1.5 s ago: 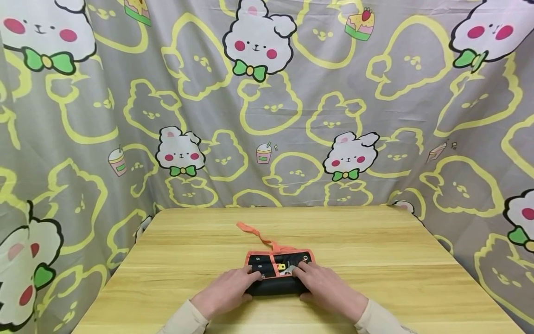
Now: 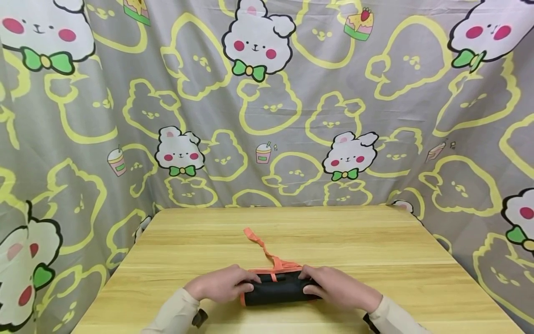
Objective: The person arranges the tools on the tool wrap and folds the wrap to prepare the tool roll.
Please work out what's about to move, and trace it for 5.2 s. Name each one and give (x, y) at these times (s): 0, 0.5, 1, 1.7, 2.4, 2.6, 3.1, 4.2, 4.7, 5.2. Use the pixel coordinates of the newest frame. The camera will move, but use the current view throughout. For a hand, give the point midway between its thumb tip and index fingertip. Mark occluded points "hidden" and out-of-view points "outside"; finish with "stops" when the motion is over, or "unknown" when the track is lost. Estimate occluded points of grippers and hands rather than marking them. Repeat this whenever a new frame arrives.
black tool roll with orange trim and straps: (279, 288) (281, 282) (280, 274) (281, 275) (283, 282) (283, 283) (282, 284) (279, 281) (279, 282) (280, 290)
left hand: (259, 290) (257, 278) (255, 267) (255, 268) (259, 287) (256, 285) (259, 275) (262, 287) (262, 285) (264, 294)
right hand: (301, 289) (301, 276) (298, 265) (301, 260) (306, 272) (306, 272) (296, 283) (294, 283) (292, 286) (296, 288)

